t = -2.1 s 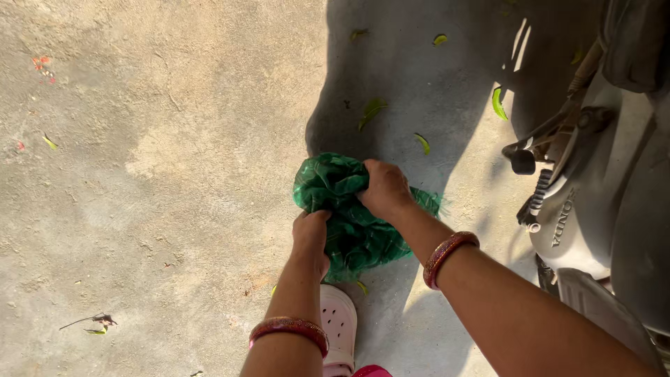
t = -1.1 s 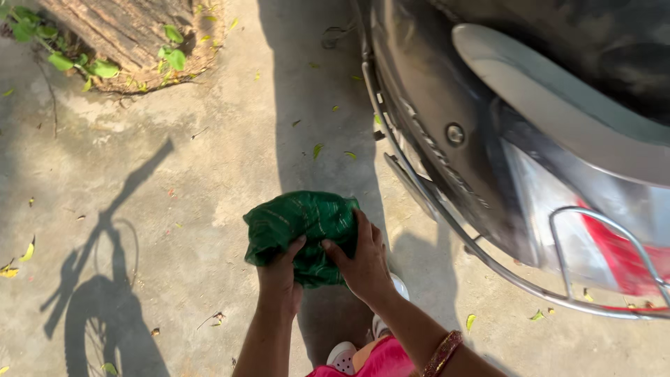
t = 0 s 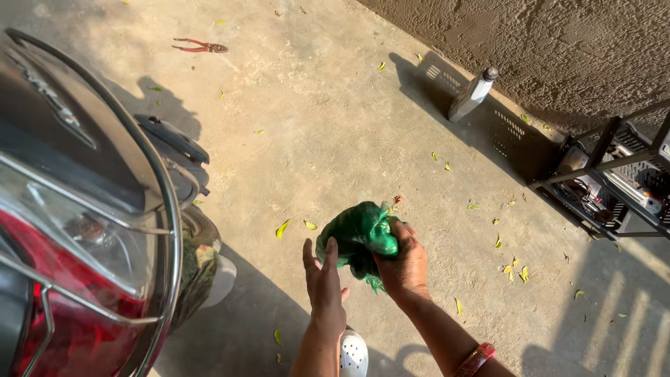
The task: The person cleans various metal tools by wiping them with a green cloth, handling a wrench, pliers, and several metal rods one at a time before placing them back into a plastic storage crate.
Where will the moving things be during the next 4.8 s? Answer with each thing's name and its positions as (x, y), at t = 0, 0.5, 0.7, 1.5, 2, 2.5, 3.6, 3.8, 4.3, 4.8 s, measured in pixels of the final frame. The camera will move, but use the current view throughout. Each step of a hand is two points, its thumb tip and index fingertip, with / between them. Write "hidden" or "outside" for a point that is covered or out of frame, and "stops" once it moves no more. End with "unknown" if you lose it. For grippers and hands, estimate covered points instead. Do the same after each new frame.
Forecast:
green cloth: (358, 239) (325, 105) (283, 46) outside outside outside (215, 14) (201, 3) outside outside
rusty pliers with dark red handles: (203, 46) (203, 46) (203, 46) (203, 46) (203, 46) (203, 46) (211, 50) (220, 24) outside outside
left hand: (333, 248)/(300, 248) (299, 95)/(309, 106) (283, 44)/(279, 60) outside outside (219, 22)/(216, 20) (199, 49)/(204, 49) (203, 33)/(205, 36) outside/(203, 7) outside
right hand: (371, 245)/(383, 222) (342, 112)/(329, 110) (303, 56)/(295, 62) outside outside outside (220, 36)/(223, 17) (207, 29)/(204, 9) outside outside

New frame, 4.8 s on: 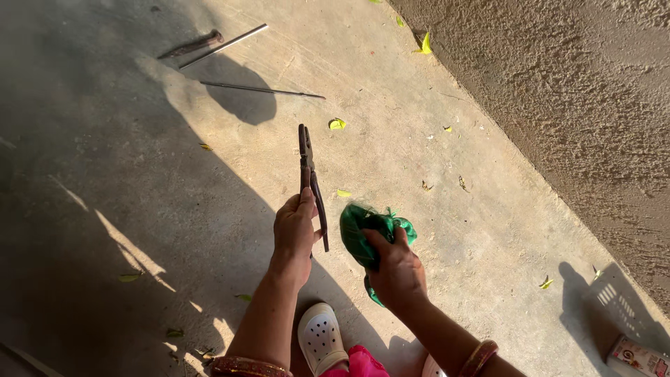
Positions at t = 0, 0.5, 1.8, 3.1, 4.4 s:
green cloth: (372, 239) (321, 251) (348, 127) (414, 94) hidden
rusty pliers with dark red handles: (309, 180) (289, 186) (316, 131) (453, 158) outside
left hand: (304, 188)/(318, 192) (290, 205)/(300, 241) (325, 139)/(329, 158) (457, 194)/(427, 188) outside
right hand: (366, 263)/(361, 228) (324, 287)/(300, 253) (350, 138)/(366, 114) (473, 167)/(455, 134) outside

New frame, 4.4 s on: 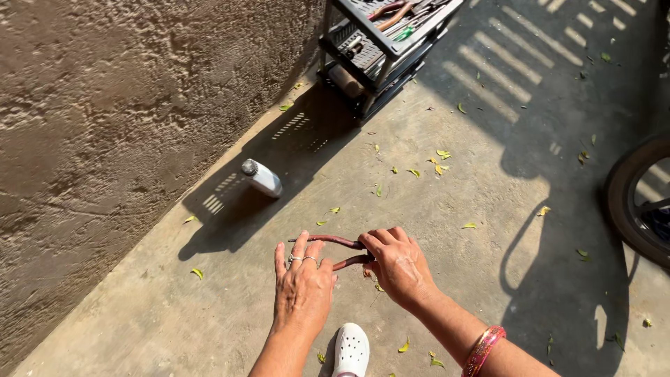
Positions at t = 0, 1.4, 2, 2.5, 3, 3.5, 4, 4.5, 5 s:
rusty pliers with dark red handles: (348, 251) outside outside outside outside outside stops
left hand: (331, 279)/(328, 270) (386, 48)/(379, 39) (392, 31)/(380, 15) (381, 29)/(375, 18) (382, 36)/(361, 11) (382, 32)/(364, 18) (377, 16)/(375, 13) (384, 22)/(371, 5) (420, 11)/(403, 5)
right hand: (367, 269)/(360, 241) (414, 32)/(410, 14) (425, 5)/outside outside (391, 0)/outside outside outside outside (442, 2)/outside

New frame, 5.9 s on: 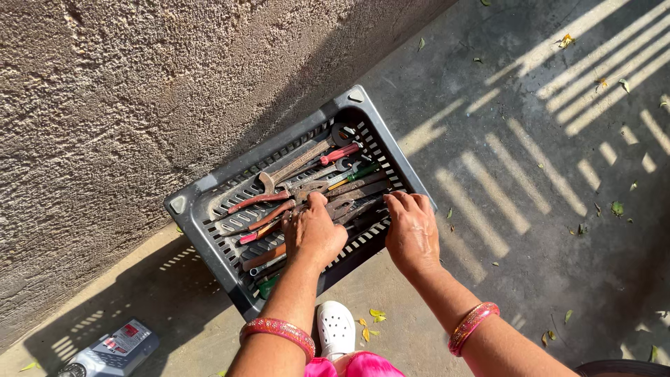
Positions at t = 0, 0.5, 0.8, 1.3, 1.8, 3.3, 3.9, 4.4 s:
left hand: (331, 228)/(321, 200) (331, 232)/(329, 204) (322, 247)/(325, 233) (319, 256)/(322, 233) (293, 234)/(300, 212) (275, 300)/(274, 266) outside outside
right hand: (399, 219)/(388, 195) (403, 217)/(392, 195) (385, 204)/(380, 195) (383, 208)/(374, 202) (387, 215)/(364, 202) (331, 288)/(298, 264) outside outside

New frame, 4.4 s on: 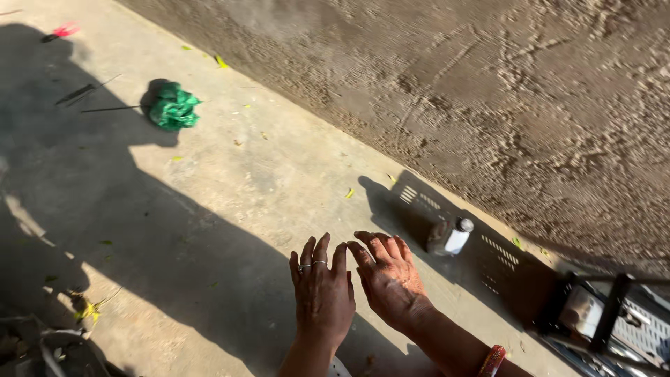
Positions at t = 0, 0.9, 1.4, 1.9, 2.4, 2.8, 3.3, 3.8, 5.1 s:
green cloth: (173, 107) (173, 107) (173, 107) (173, 107) (173, 107) (173, 107) (182, 110) (171, 106) (124, 57)
short rusty chisel: (74, 94) (74, 94) (74, 94) (74, 94) (74, 94) (74, 94) (74, 94) (74, 94) (89, 90)
left hand: (347, 275)/(340, 241) (103, 215)/(80, 184) (17, 142)/outside (2, 82)/outside (68, 55)/(62, 40) (122, 77)/(119, 72) (163, 109)/(161, 106) (142, 84)/(149, 99) (89, 97)/(90, 91)
right hand: (360, 272)/(351, 240) (91, 206)/(74, 176) (6, 134)/outside (19, 81)/(2, 53) (73, 54)/(75, 33) (138, 76)/(144, 64) (173, 111)/(207, 101) (169, 103)/(179, 104) (115, 50)/(124, 46)

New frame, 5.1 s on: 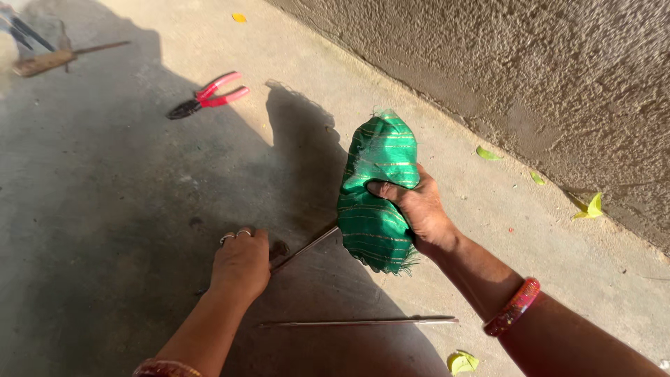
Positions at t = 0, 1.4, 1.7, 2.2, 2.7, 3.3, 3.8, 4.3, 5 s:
green cloth: (379, 194) (375, 76) (383, 160) (449, 140) (457, 227) (456, 224) (453, 243) (468, 243) (505, 188)
short rusty chisel: (270, 252) (334, 123) (324, 65) (364, 86) (343, 138) (372, 151) (381, 173) stops
long thin metal rod: (359, 322) (359, 322) (359, 322) (359, 322) (359, 322) (359, 322) (359, 322) (385, 316) (417, 244)
left hand: (259, 258)/(260, 240) (360, 37)/(369, 42) outside/(324, 2) (349, 13)/(347, 12) (319, 122)/(320, 128) (346, 162)/(341, 148) (388, 274)/(381, 254) (386, 318)/(380, 287) (425, 198)/(444, 189)
right hand: (372, 184)/(379, 164) (378, 104)/outside (388, 188)/(384, 137) (468, 137)/(435, 96) (466, 217)/(437, 182) (461, 223)/(461, 176) (459, 247)/(454, 196) (471, 248)/(470, 192) (513, 199)/(565, 142)

